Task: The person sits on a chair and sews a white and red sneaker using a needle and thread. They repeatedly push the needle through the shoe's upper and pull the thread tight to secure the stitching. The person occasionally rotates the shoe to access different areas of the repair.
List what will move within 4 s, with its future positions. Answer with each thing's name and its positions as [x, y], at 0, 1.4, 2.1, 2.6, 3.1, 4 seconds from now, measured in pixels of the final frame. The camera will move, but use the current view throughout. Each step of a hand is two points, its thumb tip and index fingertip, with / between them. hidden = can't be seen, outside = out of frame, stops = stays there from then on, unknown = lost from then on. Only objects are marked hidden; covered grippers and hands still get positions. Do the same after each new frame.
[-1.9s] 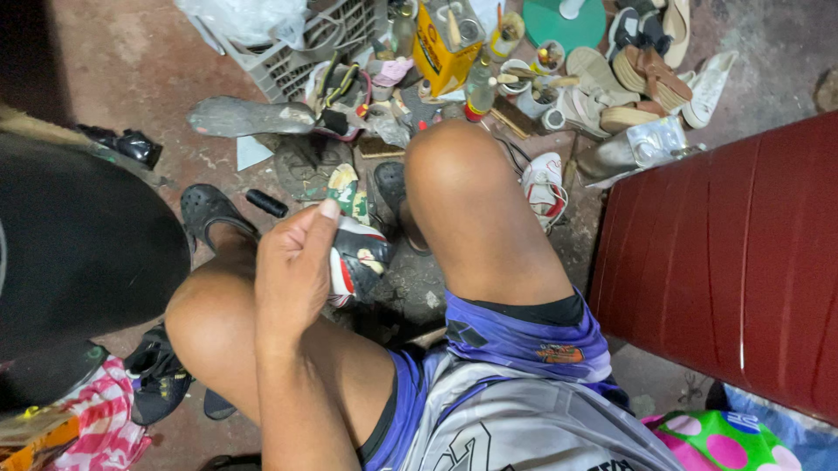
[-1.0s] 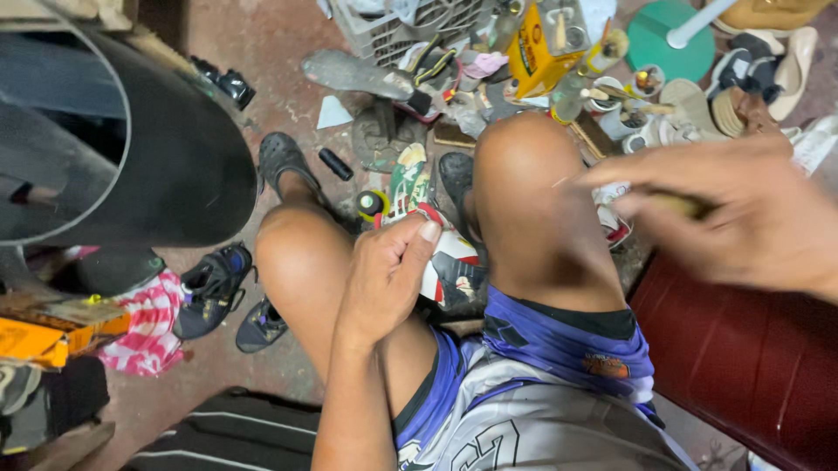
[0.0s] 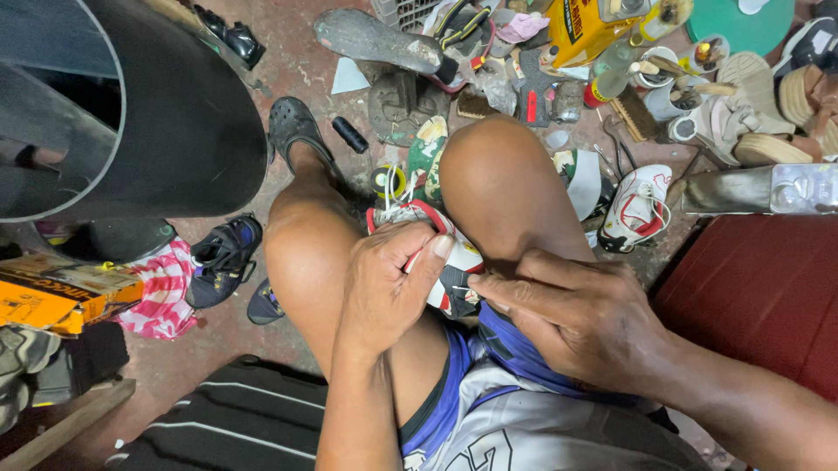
white and red sneaker: [439, 255] [431, 259] [416, 261] [407, 265] [415, 290] [433, 300]
stitching awl needle with wooden handle: [471, 289] [505, 288] [509, 277] [495, 266] [523, 289] [516, 308]
left hand: [448, 239]/[429, 263] [473, 284]/[460, 269] [479, 284]/[467, 280] [463, 279]/[455, 287] [427, 303]/[442, 279] [413, 344]/[421, 347]
right hand: [512, 303]/[479, 279] [558, 329]/[513, 295] [562, 337]/[517, 280] [527, 314]/[499, 277] [548, 323]/[544, 306] [536, 322]/[531, 303]

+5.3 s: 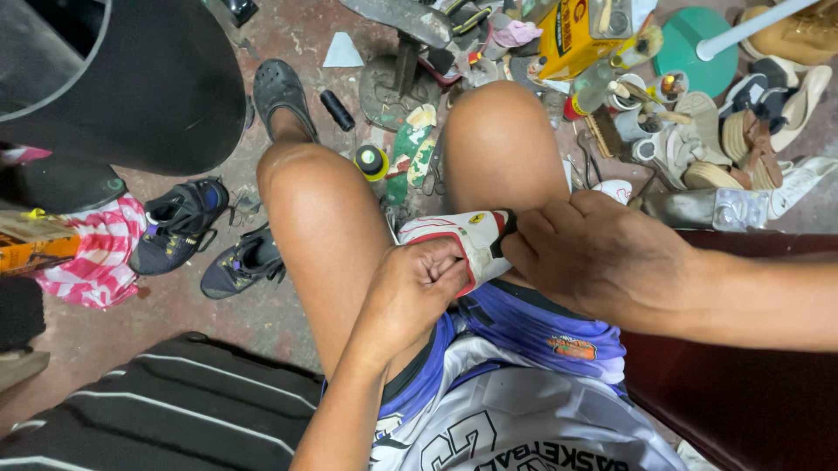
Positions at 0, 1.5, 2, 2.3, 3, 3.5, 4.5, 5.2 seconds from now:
white and red sneaker: [456, 243] [466, 227] [452, 237] [448, 244] [446, 241] [450, 237] [457, 224] [456, 250]
stitching awl needle with wooden handle: hidden [514, 288] [501, 302] [481, 284] [478, 291] [487, 286] [476, 269] hidden
black sewing thread: hidden hidden [427, 257] [420, 268] [408, 255] [429, 262] [444, 276] [486, 201]
left hand: [472, 268]/[486, 259] [468, 267]/[465, 261] [399, 263]/[397, 238] [386, 260]/[384, 235] [383, 257]/[381, 230] [401, 267]/[396, 235] [495, 301]/[440, 203] [498, 316]/[423, 209]
right hand: [541, 265]/[532, 244] [524, 303]/[523, 253] [501, 270]/[499, 250] [499, 273]/[501, 247] [508, 269]/[500, 255] [502, 285]/[511, 262] [475, 287]/[476, 260] [626, 100]/[612, 83]

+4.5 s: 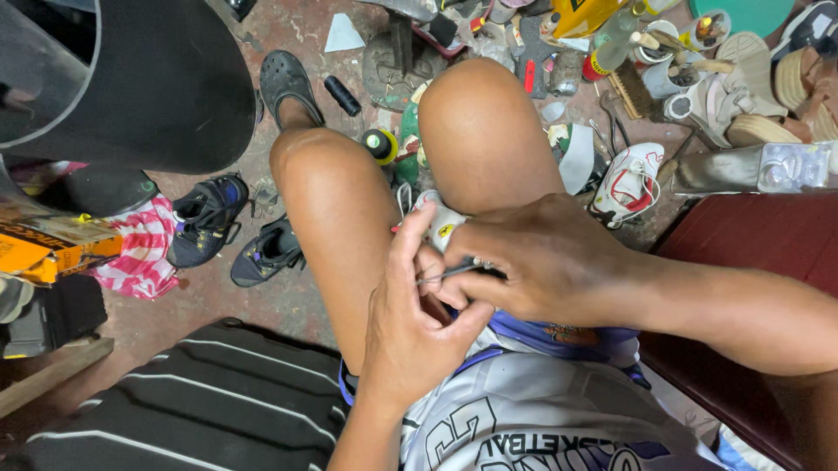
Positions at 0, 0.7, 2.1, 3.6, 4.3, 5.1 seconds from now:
white and red sneaker: [440, 225] [443, 251] [447, 229] [454, 240] [451, 238] [439, 236]
stitching awl needle with wooden handle: [458, 271] hidden [524, 255] [544, 259] [548, 216] [500, 286]
black sewing thread: [429, 279] [471, 199] [511, 177] [352, 265] [340, 265] [341, 274]
left hand: [486, 299]/[423, 205] [489, 314]/[405, 213] [449, 266]/[427, 280] [454, 264]/[449, 267] [441, 279]/[446, 272] [459, 279]/[419, 291]
right hand: [459, 289]/[457, 263] [616, 80]/[602, 61] [484, 286]/[487, 224] [551, 296]/[526, 189] [549, 235]/[538, 217] [483, 283]/[494, 287]

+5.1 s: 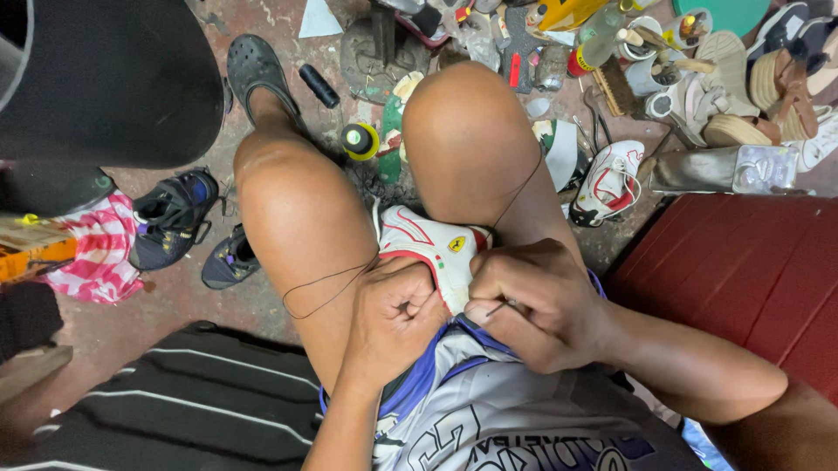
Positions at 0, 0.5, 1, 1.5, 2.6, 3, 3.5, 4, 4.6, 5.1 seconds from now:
white and red sneaker: [432, 249] [427, 248] [421, 232] [419, 235] [405, 238] [399, 230] [400, 251] [400, 243] [415, 246] [424, 248]
stitching awl needle with wooden handle: [498, 307] [535, 267] [571, 227] [452, 262] [452, 249] [468, 248] [489, 247] [511, 245] [497, 250] [478, 267]
black sewing thread: [325, 288] [324, 294] [505, 191] [507, 193] [494, 214] [512, 211] hidden hidden hidden [540, 200]
left hand: [451, 293]/[409, 305] [446, 290]/[440, 280] [409, 242]/[395, 247] [414, 255]/[407, 250] [417, 254]/[405, 248] [406, 243]/[405, 239] [323, 279]/[333, 279] [415, 271]/[417, 237] [384, 241]/[404, 241] [429, 273]/[451, 262]
right hand: [480, 304]/[491, 308] [487, 260]/[493, 275] [582, 195]/[551, 190] [495, 275]/[461, 252] [478, 295]/[453, 263] [456, 261]/[457, 244] [484, 258]/[503, 240] [523, 259]/[532, 247] [513, 264]/[509, 251] [499, 283]/[491, 266]

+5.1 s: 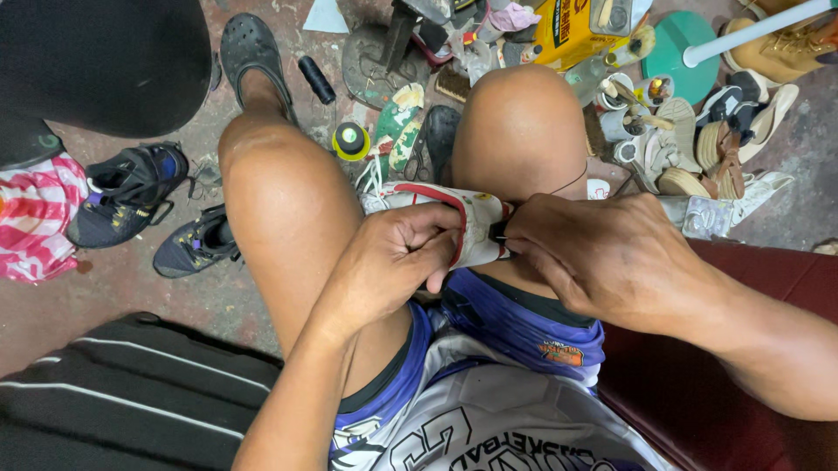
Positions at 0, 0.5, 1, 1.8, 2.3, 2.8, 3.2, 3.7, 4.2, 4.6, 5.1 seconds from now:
stitching awl needle with wooden handle: [508, 239] [507, 239] [509, 243] [513, 251] [520, 249] [520, 242] [509, 277] [534, 198] [570, 189] [756, 122] [676, 168]
black sewing thread: [568, 183] [553, 181] [541, 180] [529, 190] [528, 186] [527, 187] [537, 186] [506, 206] [507, 205] [523, 189] [526, 192]
left hand: [450, 247]/[471, 240] [451, 243]/[463, 248] [445, 255]/[456, 257] [479, 289]/[464, 252] [433, 258]/[430, 255] [467, 256]/[462, 226] [453, 244]/[454, 237] [388, 257]/[380, 223] [373, 258]/[360, 206] [364, 256]/[351, 204] [364, 252]/[352, 205]
right hand: [527, 256]/[521, 239] [531, 264]/[533, 244] [520, 257]/[536, 228] [520, 258]/[561, 231] [495, 283]/[523, 246] [499, 270]/[523, 242] [516, 308]/[527, 271] [550, 209]/[550, 187] [550, 221]/[558, 192] [673, 161]/[693, 139] [550, 190]/[562, 172]

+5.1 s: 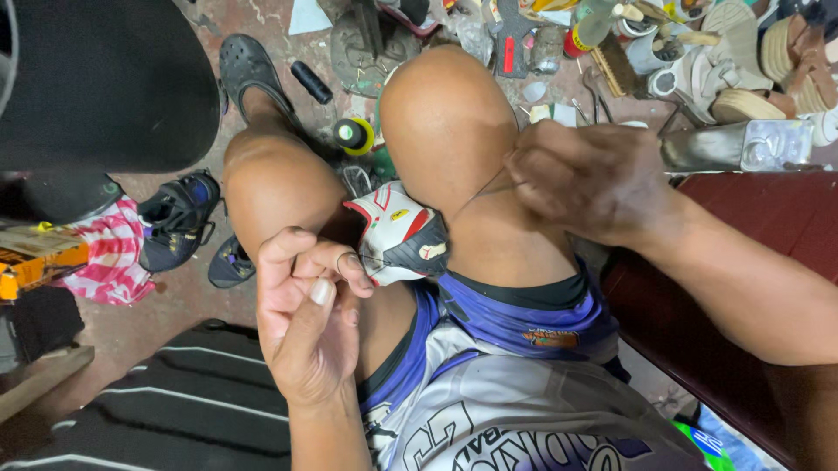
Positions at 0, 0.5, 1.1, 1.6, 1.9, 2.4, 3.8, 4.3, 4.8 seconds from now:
white and red sneaker: [398, 234] [395, 239] [398, 236] [396, 237] [396, 242] [393, 227] [474, 195] [462, 195] [461, 218]
stitching awl needle with wooden handle: [646, 133] [540, 214] [470, 278] [629, 61] [537, 166] [427, 292] [570, 223] [555, 217] [576, 204]
black sewing thread: [482, 191] [487, 250] [482, 209] [470, 185] [464, 196] [472, 188] [606, 150] [383, 256] hidden
left hand: [320, 286]/[306, 243] [337, 279]/[320, 238] [434, 297]/[389, 211] [455, 303]/[358, 210] [448, 302]/[348, 210] [403, 299]/[352, 233] [487, 235]/[471, 235] [336, 262]/[304, 309] [305, 249]/[287, 245]
right hand: [523, 175]/[527, 156] [539, 246]/[529, 175] [456, 296]/[451, 276] [573, 75]/[573, 61] [615, 134]/[586, 112] [461, 281]/[418, 254] [528, 249]/[537, 190] [519, 231]/[531, 181] [530, 224]/[536, 178]

